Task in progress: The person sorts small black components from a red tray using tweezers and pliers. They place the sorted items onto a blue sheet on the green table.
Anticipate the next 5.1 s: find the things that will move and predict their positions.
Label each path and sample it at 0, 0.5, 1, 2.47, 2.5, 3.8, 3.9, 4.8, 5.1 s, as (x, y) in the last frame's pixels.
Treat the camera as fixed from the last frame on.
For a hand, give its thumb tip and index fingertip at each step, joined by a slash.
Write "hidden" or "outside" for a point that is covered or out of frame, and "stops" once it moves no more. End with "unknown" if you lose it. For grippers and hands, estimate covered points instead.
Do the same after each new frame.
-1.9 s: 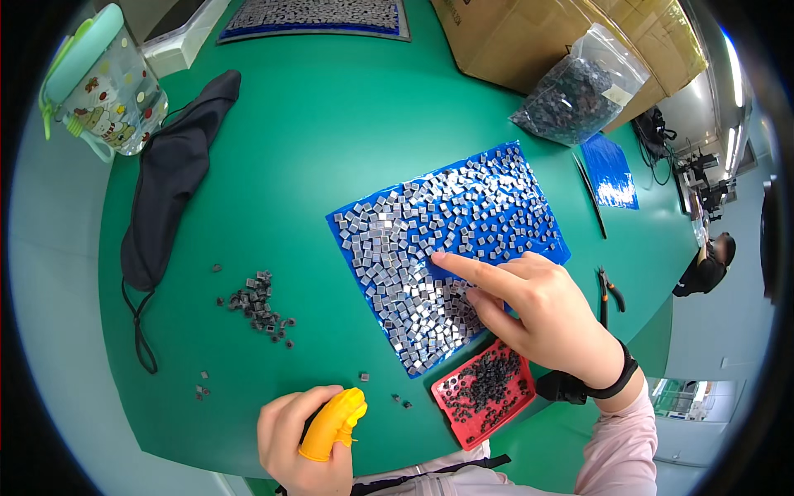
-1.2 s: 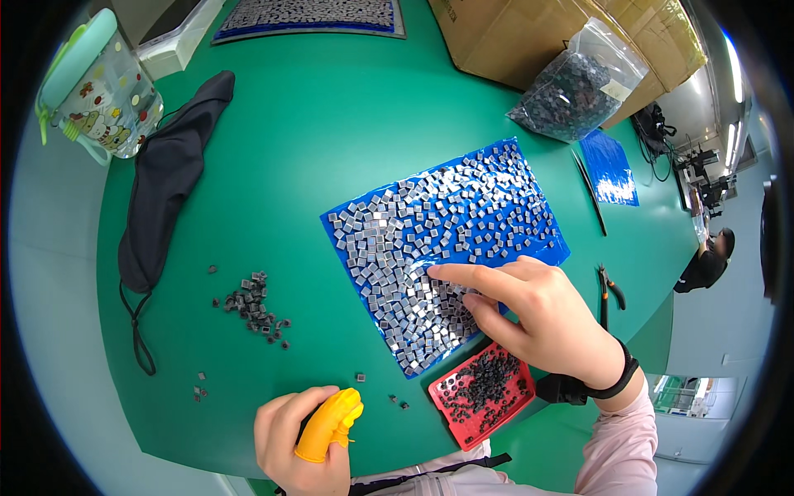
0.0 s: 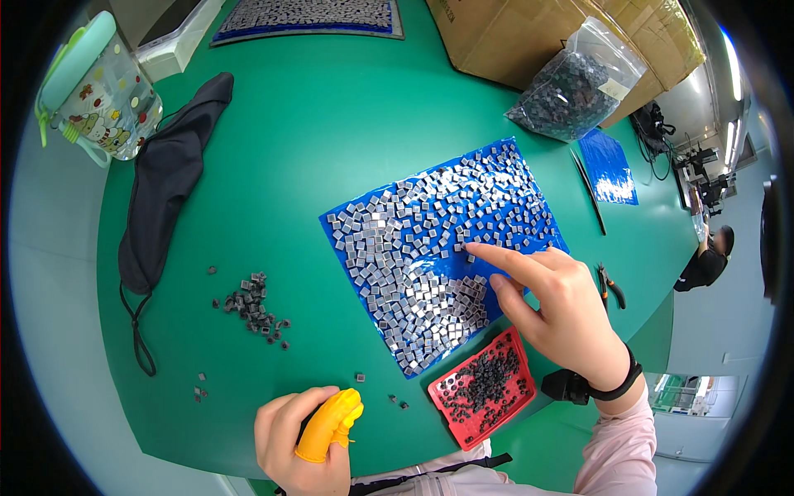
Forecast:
pliers with black and orange handles: (608, 285) (608, 285) (608, 285) (608, 285) (608, 285) (608, 285) (608, 285) (573, 405) (517, 439)
small black square component: hidden hidden hidden hidden hidden hidden hidden (437, 454) (459, 450)
left hand: (347, 414)/(345, 398) (345, 419)/(348, 403) (342, 424)/(347, 404) (345, 420)/(349, 404) (345, 420)/(350, 404) (329, 428)/(325, 427) (327, 431)/(322, 431) (440, 459)/(426, 443) (435, 451)/(424, 431)
right hand: (501, 285)/(481, 248) (496, 300)/(482, 262) (472, 314)/(461, 273) (474, 309)/(455, 275) (474, 309)/(455, 275) (563, 347)/(579, 309) (562, 348)/(577, 315) (546, 414)/(562, 376) (501, 446)/(504, 413)

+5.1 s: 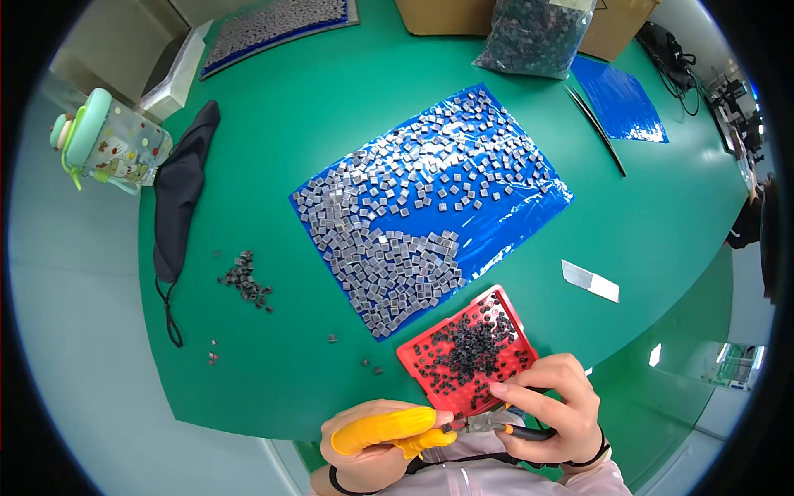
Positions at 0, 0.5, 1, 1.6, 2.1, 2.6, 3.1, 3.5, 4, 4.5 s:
pliers with black and orange handles: (502, 422) (506, 419) (506, 420) (500, 428) (503, 431) (510, 424) (505, 428) (503, 430) (510, 419) (525, 417)
small black square component: (447, 428) (459, 430) (466, 430) hidden hidden hidden hidden hidden (464, 430) (436, 440)
left hand: (422, 426)/(409, 402) (420, 430)/(427, 413) (433, 435)/(437, 416) (453, 433)/(449, 423) (447, 441)/(449, 431) (472, 441)/(451, 414) (457, 439)/(451, 428) (444, 433)/(449, 426) (446, 436)/(431, 412) (426, 425)/(424, 415)
right hand: (501, 428)/(494, 390) (509, 426)/(500, 385) (512, 427)/(506, 388) (505, 429)/(497, 402) (499, 433)/(497, 405) (509, 426)/(511, 394) (498, 431)/(498, 399) (498, 430)/(493, 398) (506, 421)/(505, 390) (522, 416)/(527, 383)

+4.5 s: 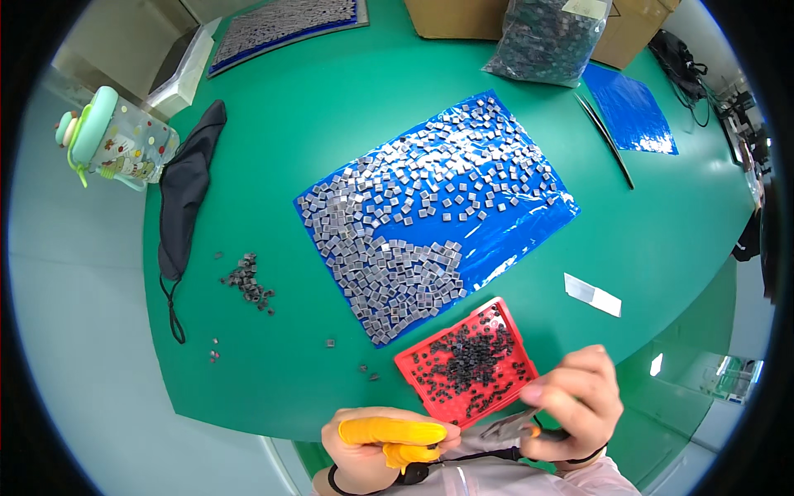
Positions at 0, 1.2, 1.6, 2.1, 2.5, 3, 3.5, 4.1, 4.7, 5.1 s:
pliers with black and orange handles: (521, 428) (638, 283) (635, 271) stops
flat metal blade with taped end: (593, 295) (593, 295) (586, 295) (549, 352) (501, 408) (498, 407) (493, 412) (496, 412) (519, 400) (495, 448)
left hand: (424, 430)/(423, 420) (445, 424)/(431, 409) (441, 425)/(423, 410) (442, 428)/(432, 414) (443, 429)/(441, 414) (439, 429)/(438, 413) (432, 436)/(433, 424) (434, 431)/(433, 420) (441, 425)/(437, 412) (437, 423)/(434, 404)
right hand: (519, 425)/(526, 394) (629, 304)/(645, 261) (586, 336)/(605, 293) (594, 351)/(587, 342) (511, 407)/(531, 398) (507, 405)/(525, 395) (504, 415)/(519, 407) (499, 419)/(506, 418) (496, 421)/(515, 404) (470, 428)/(474, 413)

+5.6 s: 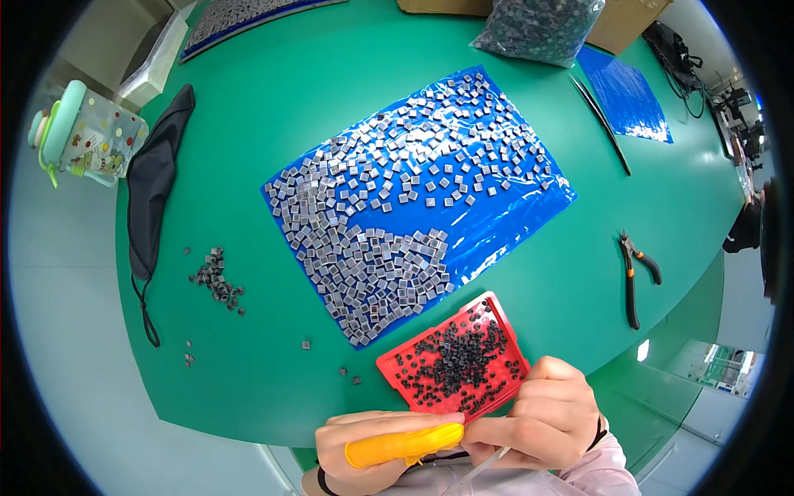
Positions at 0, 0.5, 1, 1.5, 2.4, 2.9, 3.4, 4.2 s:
flat metal blade with taped end: (486, 464) (514, 394) (611, 266) (602, 283) stops
small black square component: hidden (419, 449) hidden hidden (235, 294) stops
left hand: (428, 439)/(433, 418) (414, 433)/(418, 416) (429, 437)/(427, 414) (460, 444)/(461, 409) (251, 348)/(241, 313) (307, 399)/(299, 379) (310, 398)/(299, 377) unknown
right hand: (465, 430)/(468, 428) (514, 377)/(517, 366) (603, 289)/(625, 264) (467, 447)/(473, 435) (477, 277)/(482, 271) (477, 269)/(475, 260) (482, 264)/(476, 247) (482, 269)/(452, 248)

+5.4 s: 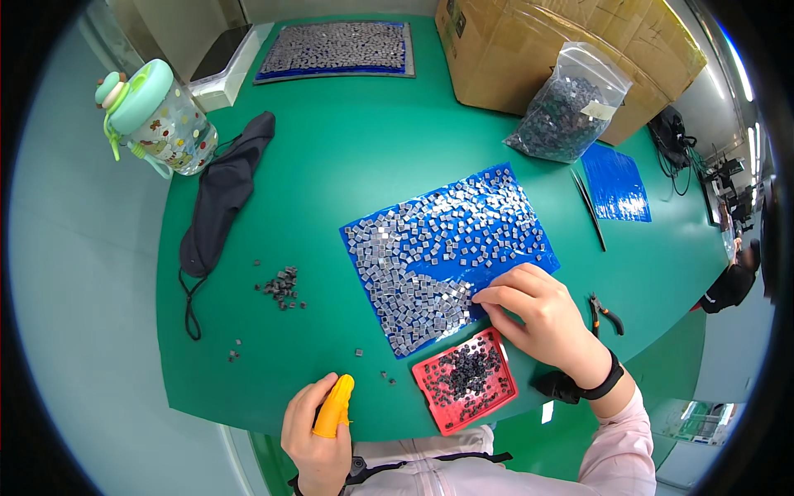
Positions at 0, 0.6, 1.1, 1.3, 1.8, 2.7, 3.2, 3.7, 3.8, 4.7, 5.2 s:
pliers with black and orange handles: (600, 315) (600, 315) (600, 315) (600, 315) (598, 322) (488, 420) (486, 419) (485, 422) (483, 422) (484, 426) (474, 432)
small black square component: hidden hidden hidden hidden hidden (440, 424) (437, 424) (444, 427) (443, 427) (435, 436) (430, 440)
left hand: (341, 401)/(336, 385) (326, 405)/(322, 387) (323, 404)/(318, 386) (320, 406)/(320, 386) (307, 406)/(299, 392) (436, 428)/(425, 410) (411, 423)/(407, 403) (393, 430)/(407, 402) (384, 429)/(404, 403) (434, 431)/(433, 407) (439, 436)/(426, 425)
right hand: (492, 311)/(484, 299) (487, 316)/(466, 299) (537, 306)/(525, 281) (602, 317)/(608, 280) (596, 345)/(615, 312) (477, 429)/(494, 394) (476, 428)/(489, 391) (475, 433)/(486, 395) (472, 432)/(486, 396) (473, 433)/(490, 402) (461, 439)/(474, 407)

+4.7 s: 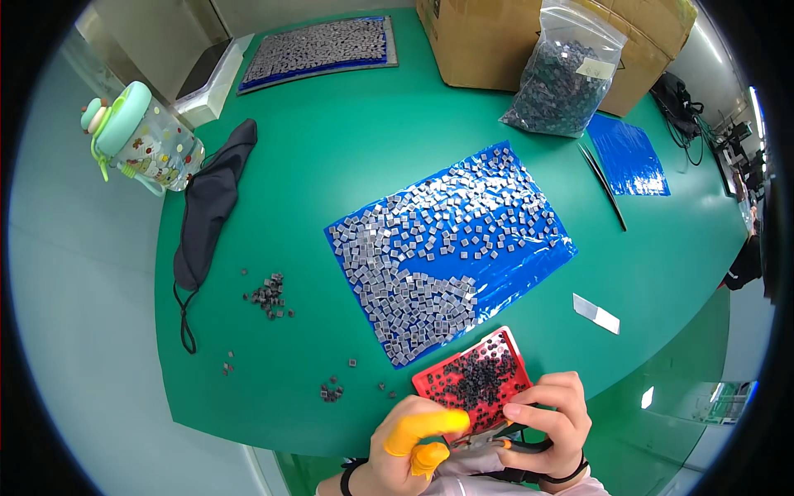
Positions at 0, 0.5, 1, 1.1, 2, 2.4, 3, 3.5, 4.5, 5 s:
pliers with black and orange handles: (500, 438) (487, 446) (519, 417) (520, 403) (619, 302) stops
left hand: (444, 444)/(443, 417) (447, 451)/(435, 438) (419, 432)/(421, 424) (436, 439)/(438, 430) (444, 463)/(441, 449) (434, 472)/(432, 457) (333, 407)/(315, 396) (337, 409)/(320, 397) (326, 415)/(311, 406) (361, 425)/(348, 414)
right hand: (491, 444)/(507, 411) (476, 451)/(489, 417) (509, 426)/(531, 390) (518, 419)/(532, 381) (493, 460)/(495, 443) (470, 473)/(472, 463) (505, 329)/(504, 317) (505, 323)/(501, 310) (500, 318)/(499, 306) (610, 299)/(624, 265)

